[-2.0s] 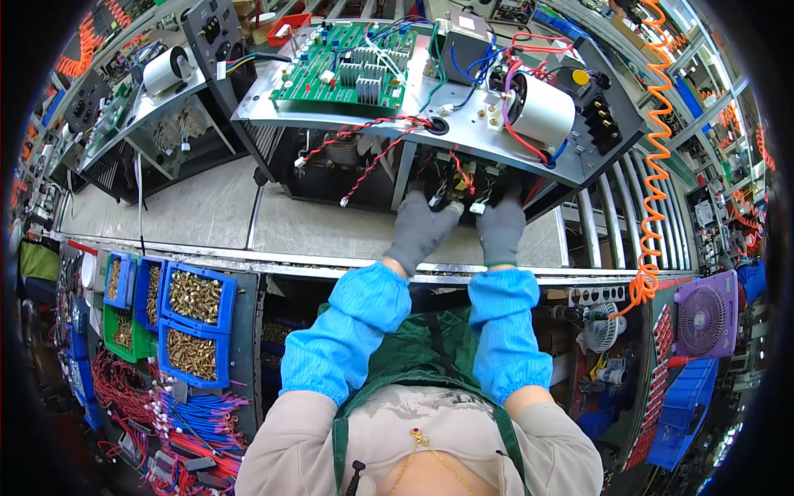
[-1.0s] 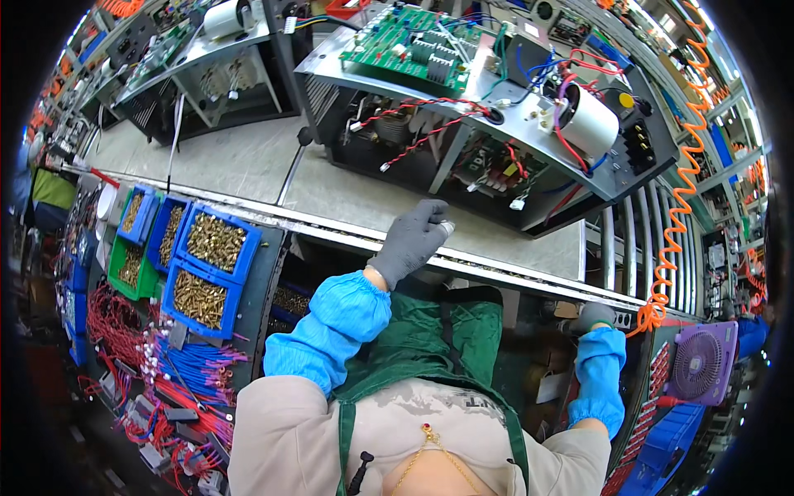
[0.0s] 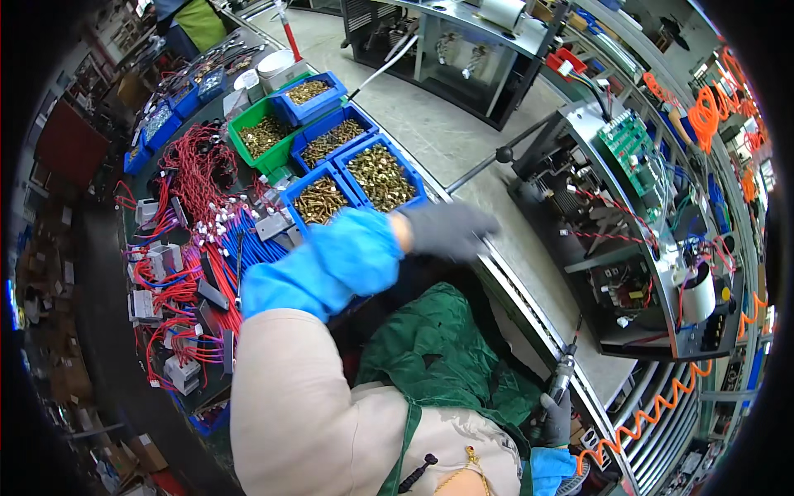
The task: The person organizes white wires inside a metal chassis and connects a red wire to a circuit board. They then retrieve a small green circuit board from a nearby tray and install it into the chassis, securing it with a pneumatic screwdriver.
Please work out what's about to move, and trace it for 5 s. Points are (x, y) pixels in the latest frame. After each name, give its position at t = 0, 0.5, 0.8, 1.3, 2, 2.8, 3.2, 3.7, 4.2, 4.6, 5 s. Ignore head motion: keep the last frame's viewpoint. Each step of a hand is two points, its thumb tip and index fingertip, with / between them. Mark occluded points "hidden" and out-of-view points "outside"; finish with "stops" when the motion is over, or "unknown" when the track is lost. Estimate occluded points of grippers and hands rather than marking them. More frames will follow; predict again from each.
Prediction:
pneumatic screwdriver: (562, 376) (559, 378) (541, 379) (540, 384) (545, 408) (551, 379) (548, 373) (546, 373) (553, 374) stops
small brass screw: hidden hidden hidden hidden hidden hidden hidden hidden (564, 288) (562, 289) (580, 293)
left hand: (483, 254)/(491, 231) (293, 141)/(282, 135) (255, 137)/(259, 132) (257, 131)/(254, 129) (263, 67)/(272, 62) (555, 273)/(562, 277) (552, 272)/(556, 272) (561, 275)/(559, 285) (570, 281)/(565, 291) (568, 282)/(564, 290) (581, 280)/(575, 280)
right hand: (547, 398)/(554, 389) (549, 393)/(556, 381) (524, 394)/(531, 379) (521, 398)/(523, 383) (536, 422)/(535, 391) (525, 400)/(547, 366) (524, 393)/(544, 361) (522, 391)/(545, 361) (540, 395)/(546, 364) (540, 395)/(544, 364) (544, 393)/(553, 365)

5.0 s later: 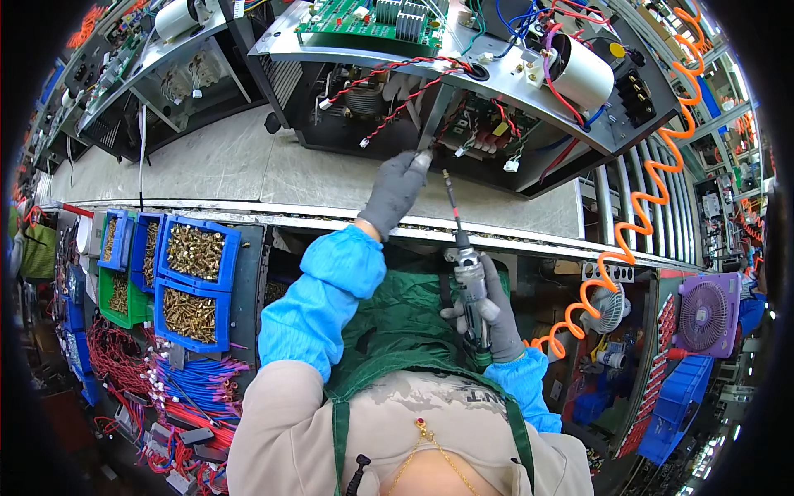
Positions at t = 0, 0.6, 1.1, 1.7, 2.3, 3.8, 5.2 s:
pneumatic screwdriver: (471, 288) (463, 244) (464, 241) (471, 241) (461, 240) (459, 239) (463, 274)
left hand: (436, 161)/(435, 164) (459, 141)/(455, 162) (475, 158)/(478, 159) (471, 157)/(474, 158) (469, 156)/(475, 158) (461, 150)/(481, 158) (437, 150)/(437, 163)
right hand: (483, 300)/(482, 256) (469, 244)/(482, 211) (471, 239)/(484, 206) (494, 239)/(476, 206) (478, 242)/(481, 208) (480, 226)/(480, 198) (461, 290)/(475, 242)

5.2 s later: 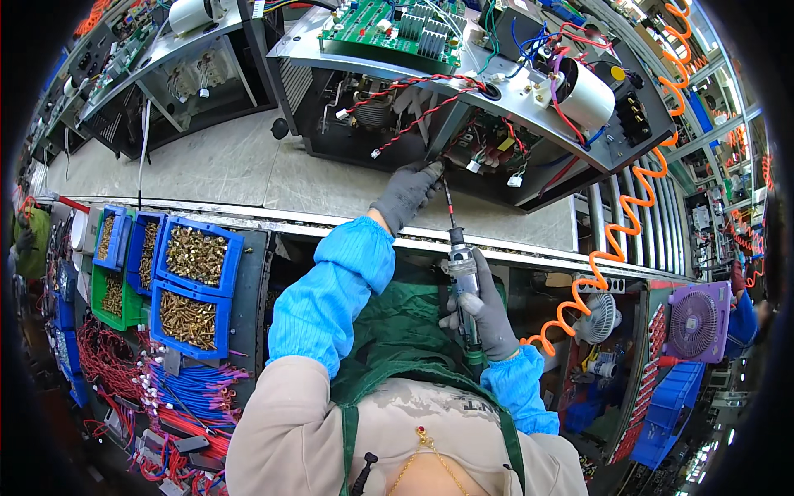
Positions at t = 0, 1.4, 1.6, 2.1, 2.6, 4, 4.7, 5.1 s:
pneumatic screwdriver: (465, 285) (452, 248) (453, 247) (459, 289) (471, 300) (479, 264) (472, 250) (451, 248)
left hand: (442, 164)/(441, 176) (430, 179)/(432, 181) (432, 174)/(434, 177) (439, 167)/(440, 177) (450, 176)/(449, 190) (460, 172)/(460, 162) (461, 181)/(456, 177) (454, 188)/(451, 180)
right hand: (465, 300)/(476, 254) (463, 243)/(467, 216) (465, 245)/(471, 217) (459, 306)/(471, 259) (487, 310)/(474, 269) (477, 280)/(492, 239) (475, 253)/(482, 225) (462, 240)/(462, 215)

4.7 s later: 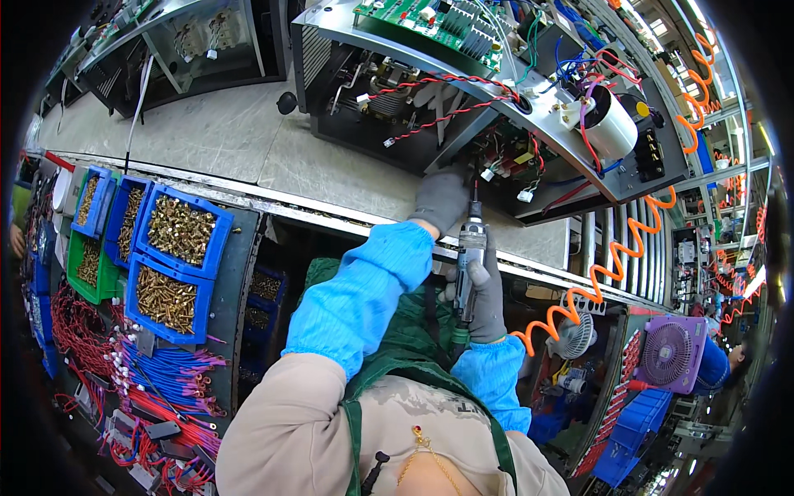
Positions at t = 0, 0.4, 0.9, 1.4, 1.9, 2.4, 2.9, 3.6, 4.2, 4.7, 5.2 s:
pneumatic screwdriver: (470, 258) (451, 254) (452, 258) (489, 299) (493, 299) (493, 302) (493, 301) (493, 284) (491, 272) stops
left hand: (465, 184)/(460, 180) (456, 191)/(455, 182) (454, 193)/(452, 189) (485, 189)/(485, 195) (492, 193)/(489, 197) (492, 194)/(489, 200) (481, 190)/(480, 193) (490, 185)/(480, 184) (494, 186)/(484, 185) stops
right hand: (475, 262)/(482, 233) (465, 248)/(466, 221) (470, 253)/(470, 225) (488, 316)/(501, 277) (495, 315)/(501, 278) (492, 317)/(502, 279) (496, 316)/(499, 279) (496, 300)/(503, 264) (493, 284)/(501, 252) (510, 279)/(500, 248) (504, 273)/(499, 244)

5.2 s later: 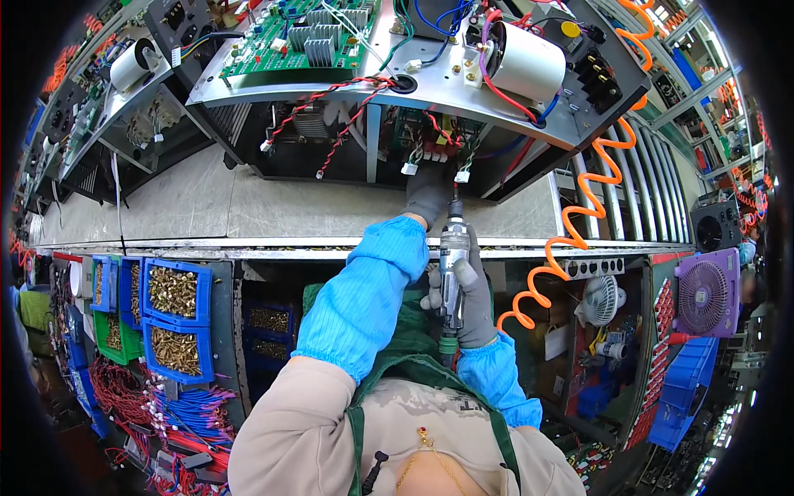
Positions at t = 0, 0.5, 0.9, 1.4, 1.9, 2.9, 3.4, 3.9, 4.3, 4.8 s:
pneumatic screwdriver: (453, 260) (472, 293) (472, 294) (481, 296) (506, 296) (485, 266) (483, 262) (463, 261) (460, 262) (474, 299)
small brass screw: hidden hidden hidden (465, 181) (504, 171) hidden hidden hidden hidden hidden
left hand: (451, 176)/(450, 168) (446, 184)/(447, 183) (450, 175)/(451, 184) (457, 173)/(462, 177) (471, 162)/(475, 160) (477, 166)/(476, 165) (481, 152)/(481, 154) (482, 152)/(480, 154) (474, 156)/(477, 155) (447, 182)/(452, 187)
right hand: (464, 264)/(465, 231) (473, 306)/(485, 260) (471, 315)/(484, 264) (498, 314)/(489, 266) (522, 322)/(512, 266) (518, 261)/(491, 234) (522, 255)/(477, 248) (478, 260)/(477, 225) (487, 260)/(475, 227) (485, 308)/(485, 264)

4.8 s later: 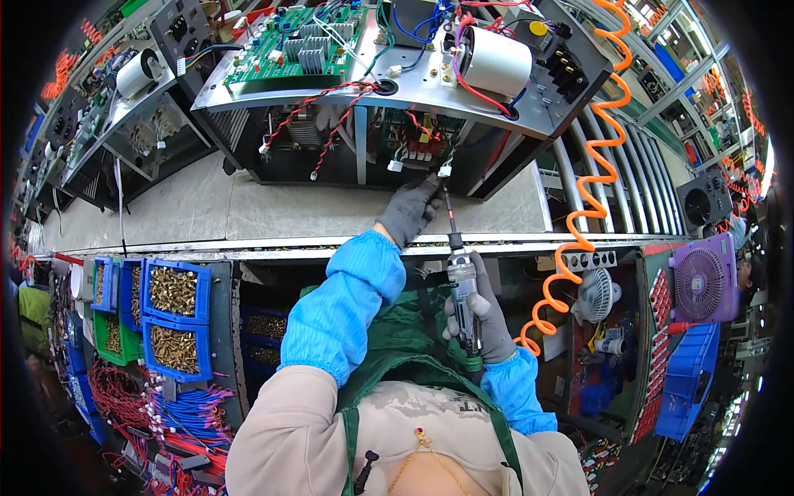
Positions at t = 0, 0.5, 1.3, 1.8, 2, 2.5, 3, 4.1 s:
pneumatic screwdriver: (464, 290) (464, 289) (505, 301) (488, 315) (482, 312) (469, 274) (469, 256) (458, 251)
small brass screw: hidden (443, 188) (505, 185) (477, 201) (469, 198) hidden hidden hidden
left hand: (435, 182)/(439, 187) (440, 172)/(447, 182) (477, 176)/(477, 184) (477, 177)/(470, 180) (481, 179)/(472, 176) (474, 170)/(465, 172) (478, 166)/(457, 175) (455, 161)/(461, 164)
right hand: (474, 297)/(474, 258) (470, 301)/(474, 260) (527, 321)/(516, 270) (504, 332)/(499, 282) (498, 328)/(495, 280) (482, 290)/(481, 244) (475, 263)/(478, 218) (483, 249)/(456, 228)

